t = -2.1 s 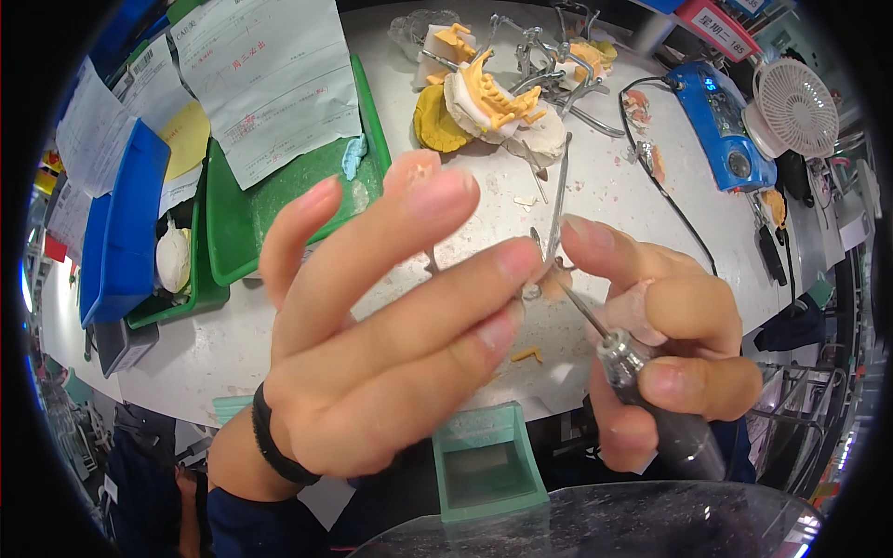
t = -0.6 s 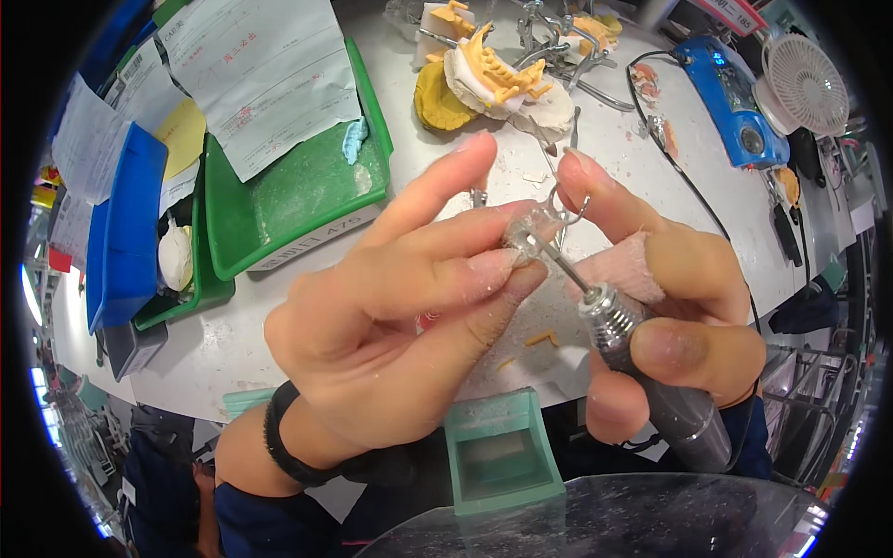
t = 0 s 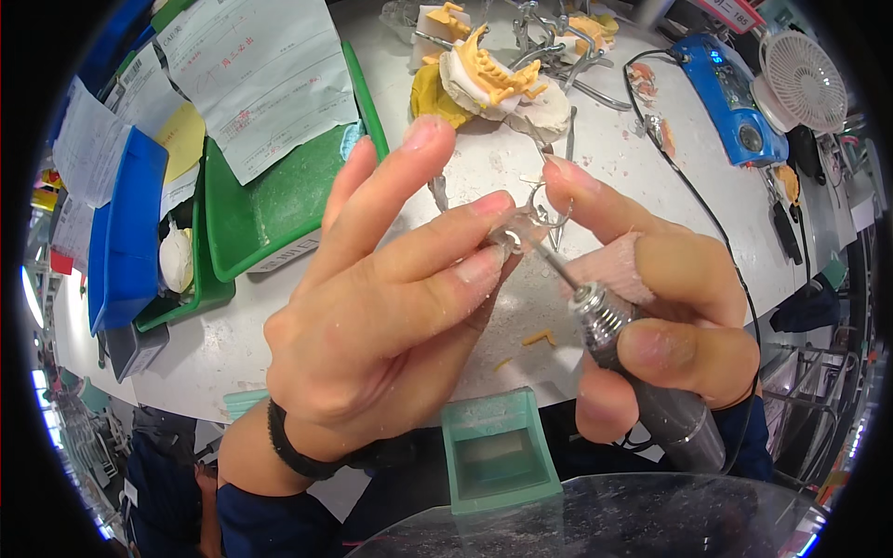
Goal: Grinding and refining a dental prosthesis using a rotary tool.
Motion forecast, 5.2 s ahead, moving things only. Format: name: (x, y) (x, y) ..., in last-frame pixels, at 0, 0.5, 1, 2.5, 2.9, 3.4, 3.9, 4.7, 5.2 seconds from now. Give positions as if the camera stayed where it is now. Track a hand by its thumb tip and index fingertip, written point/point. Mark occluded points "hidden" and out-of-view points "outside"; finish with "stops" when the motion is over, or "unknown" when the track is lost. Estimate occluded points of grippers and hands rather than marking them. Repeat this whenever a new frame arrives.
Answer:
partial denture with metal frame: (527, 227) (520, 232) (521, 232) (518, 241) (519, 238) (516, 244) (534, 249) (539, 266) (524, 266)
dark grey rotary handpiece: (650, 384) (642, 379) (659, 386) (657, 399) (663, 392) (681, 374) (656, 389) (641, 378) (695, 357)
left hand: (467, 272)/(476, 267) (473, 284)/(495, 274) (500, 303)/(492, 286) (478, 325)/(460, 292) (477, 318)/(461, 284) (490, 318)/(486, 228) (510, 330)/(511, 218) (515, 365)/(519, 251) (512, 338)/(502, 263)
right hand: (574, 401)/(623, 342) (573, 408)/(628, 337) (579, 384)/(620, 335) (597, 441)/(655, 367) (624, 443)/(671, 363) (628, 419)/(712, 339) (589, 425)/(646, 354) (572, 394)/(635, 345) (662, 410)/(726, 305)

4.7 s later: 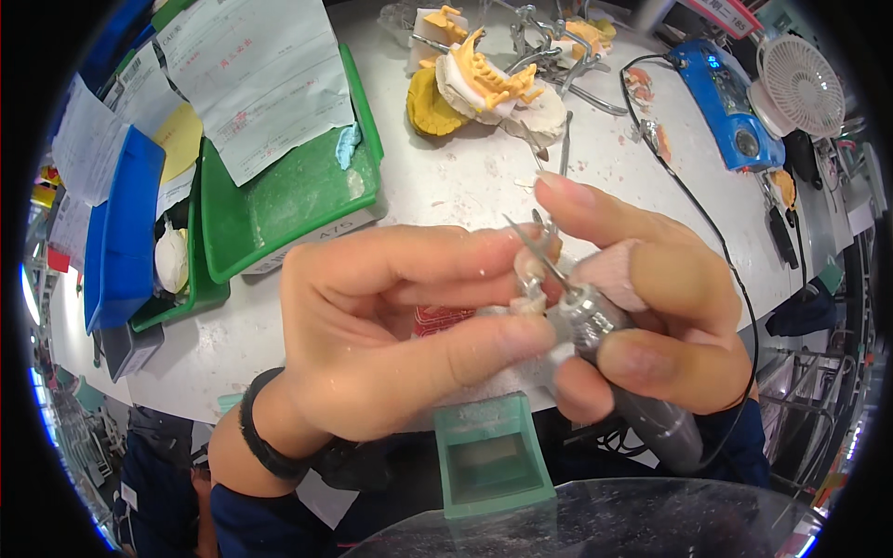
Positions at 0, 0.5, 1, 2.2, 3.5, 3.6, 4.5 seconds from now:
partial denture with metal frame: (533, 271) (518, 271) (531, 229) (520, 231) (512, 239) (510, 241) (526, 249)
dark grey rotary handpiece: (635, 384) (689, 362) (674, 398) (643, 393) (654, 400) (655, 399) (658, 392)
left hand: (508, 370)/(514, 256) (505, 342)/(496, 267) (470, 269)/(484, 224) (453, 257)/(466, 227) (454, 292)/(498, 195) (455, 292)/(501, 194) (461, 302)/(506, 209)
right hand: (566, 399)/(629, 350) (656, 415)/(721, 311) (633, 422)/(683, 331) (585, 388)/(623, 335) (595, 442)/(656, 372) (601, 442)/(662, 369) (559, 387)/(631, 344)

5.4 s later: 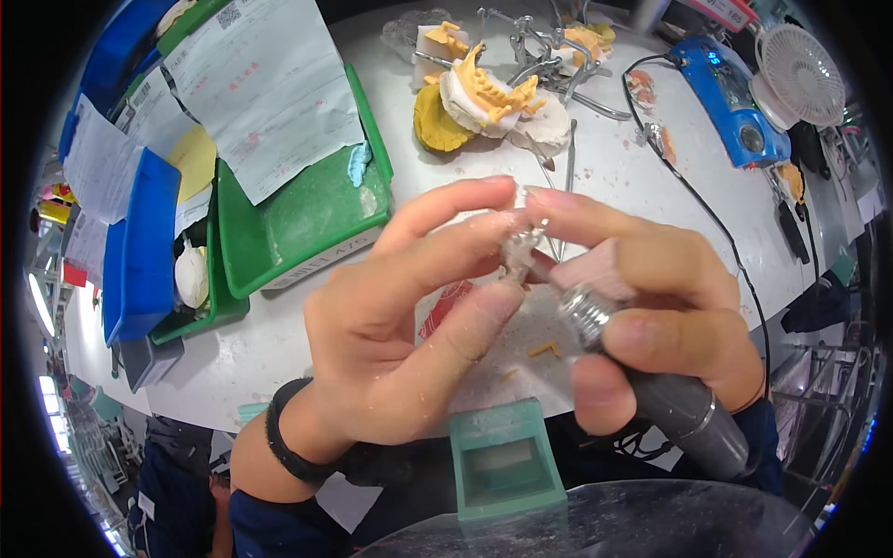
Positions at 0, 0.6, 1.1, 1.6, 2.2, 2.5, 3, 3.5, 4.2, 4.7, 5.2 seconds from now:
partial denture with metal frame: (520, 251) (464, 301) (494, 268) (512, 258) (497, 217) (445, 240) (428, 250) (426, 264) (501, 255) (429, 233) (437, 238)
dark grey rotary handpiece: (661, 391) (691, 304) (695, 306) (710, 292) (707, 282) (716, 339) (681, 391) (687, 397) (677, 401) (695, 393) (679, 397)
left hand: (487, 304)/(512, 214) (423, 217)/(473, 193) (435, 244)/(498, 180) (439, 241)/(496, 188) (435, 249)/(434, 149) (476, 260)/(441, 193) (466, 286)/(421, 186) (456, 281)/(402, 182) (477, 338)/(454, 281) (469, 274)/(426, 143) (456, 257)/(420, 148)
right hand: (578, 367)/(617, 333) (588, 276)/(660, 215) (581, 238)/(677, 217) (597, 230)/(675, 177) (576, 224)/(654, 155) (640, 336)/(699, 256) (596, 406)/(667, 336) (611, 417)/(675, 345) (612, 423)/(657, 344) (633, 433)/(700, 337) (579, 381)/(647, 343)

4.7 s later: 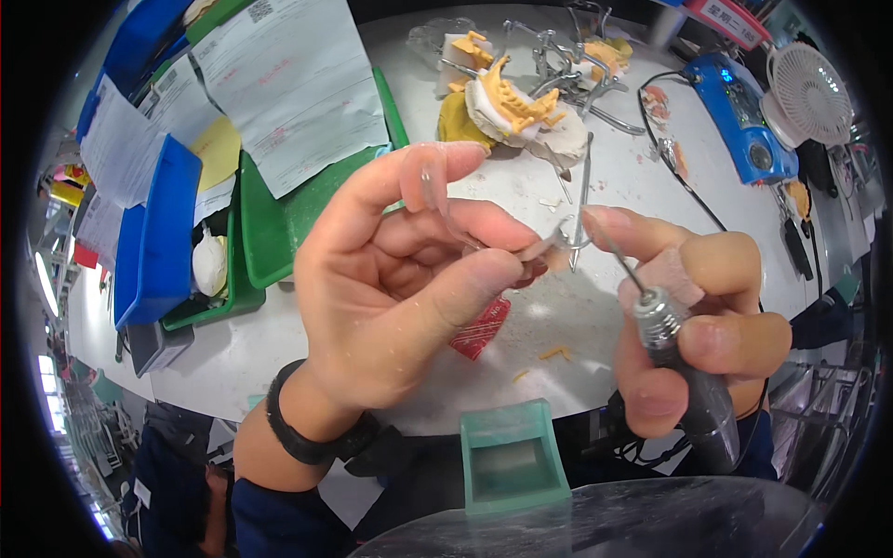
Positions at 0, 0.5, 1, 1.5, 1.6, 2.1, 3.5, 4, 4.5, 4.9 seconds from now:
partial denture with metal frame: (460, 234) (465, 240) (466, 247) (522, 248) (540, 255) (546, 243) (496, 270) (532, 267) (540, 253) (549, 254)
dark grey rotary handpiece: (694, 384) (679, 388) (666, 383) (647, 387) (666, 397) (655, 386) (642, 393) (659, 391) (678, 330) (715, 299)
left hand: (495, 273)/(462, 153) (482, 258)/(452, 156) (487, 272)/(440, 170) (505, 319)/(486, 266) (516, 356)/(489, 282) (498, 347)/(501, 305) (506, 318)/(453, 283) (509, 352)/(475, 297) (491, 320)/(492, 291) (491, 277)/(508, 177)
right hand: (638, 422)/(697, 332) (589, 374)/(652, 335) (582, 392)/(645, 337) (591, 393)/(624, 349) (605, 402)/(648, 349) (594, 378)/(639, 345) (610, 375)/(608, 368) (592, 375)/(616, 366) (583, 285)/(653, 271) (612, 223)/(715, 186)

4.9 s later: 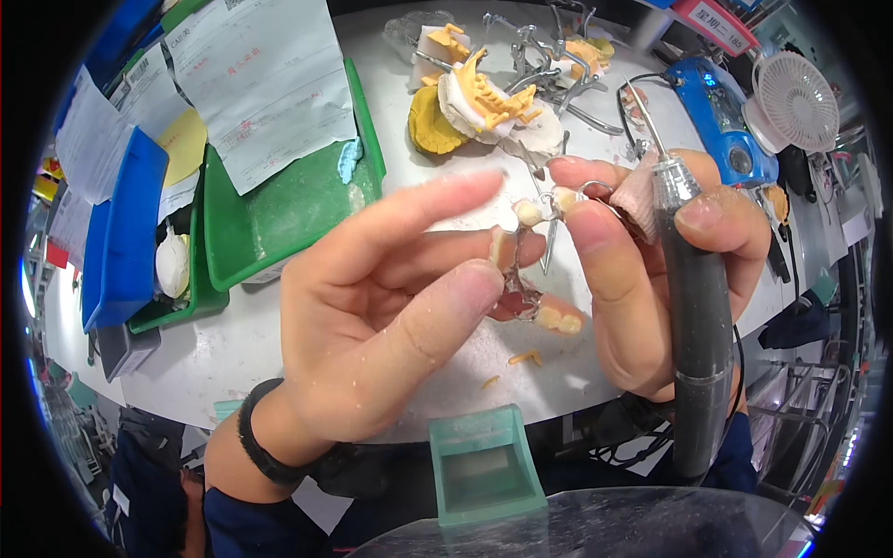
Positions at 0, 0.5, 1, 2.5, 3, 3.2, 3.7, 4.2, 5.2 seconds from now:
partial denture with metal frame: (519, 258) (500, 279) (519, 287) (490, 244) (476, 265) (476, 274) (480, 264) (477, 258) (479, 230)
dark grey rotary handpiece: (698, 307) (690, 317) (684, 318) (684, 290) (672, 295) (661, 296) (669, 284) (657, 325) (668, 304)
left hand: (456, 284)/(477, 175) (438, 246)/(490, 206) (447, 270)/(480, 227) (419, 240)/(438, 153) (463, 302)/(444, 177) (471, 306)/(430, 192) (474, 296)/(423, 170) (463, 278)/(431, 170) (465, 275)/(441, 177)
right hand: (588, 225)/(702, 189) (587, 246)/(692, 188) (576, 264)/(682, 219) (597, 245)/(655, 168) (567, 274)/(635, 195) (554, 279)/(615, 203) (568, 248)/(616, 173) (525, 312)/(598, 256) (546, 273)/(616, 212)

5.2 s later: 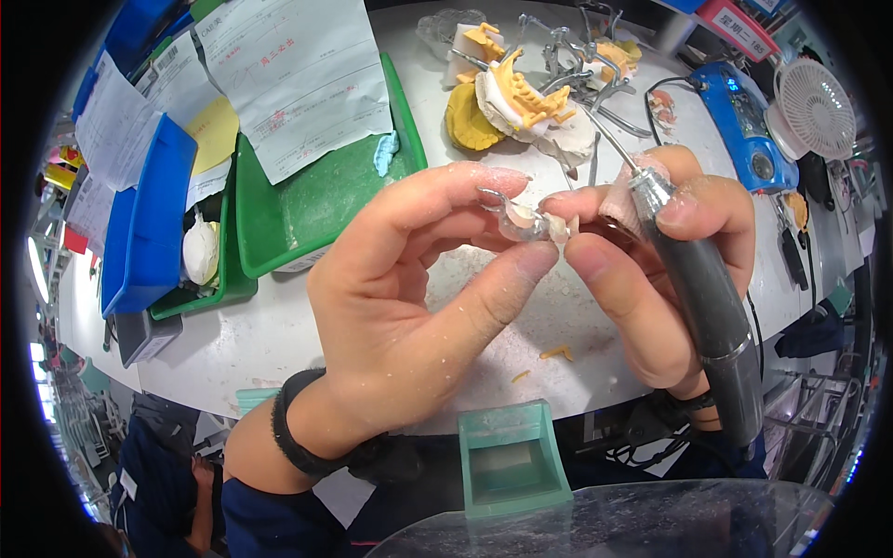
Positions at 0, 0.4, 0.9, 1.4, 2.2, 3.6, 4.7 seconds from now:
partial denture with metal frame: (530, 222) (522, 221) (527, 231) hidden hidden hidden (468, 311)
dark grey rotary handpiece: (706, 300) (701, 289) (706, 288) (761, 232) (462, 44) (686, 112) (511, 248)
left hand: (512, 267)/(494, 168) (483, 249)/(494, 185) (517, 279)/(517, 204) (519, 306)/(532, 246) outside (543, 237)/(549, 225) (341, 96)/(412, 80)
right hand: (590, 267)/(664, 210) (582, 267)/(658, 193) (593, 263)/(668, 185) (770, 170)/(686, 116) (500, 260)/(497, 215) (669, 77)/(655, 91) (494, 331)/(504, 318)

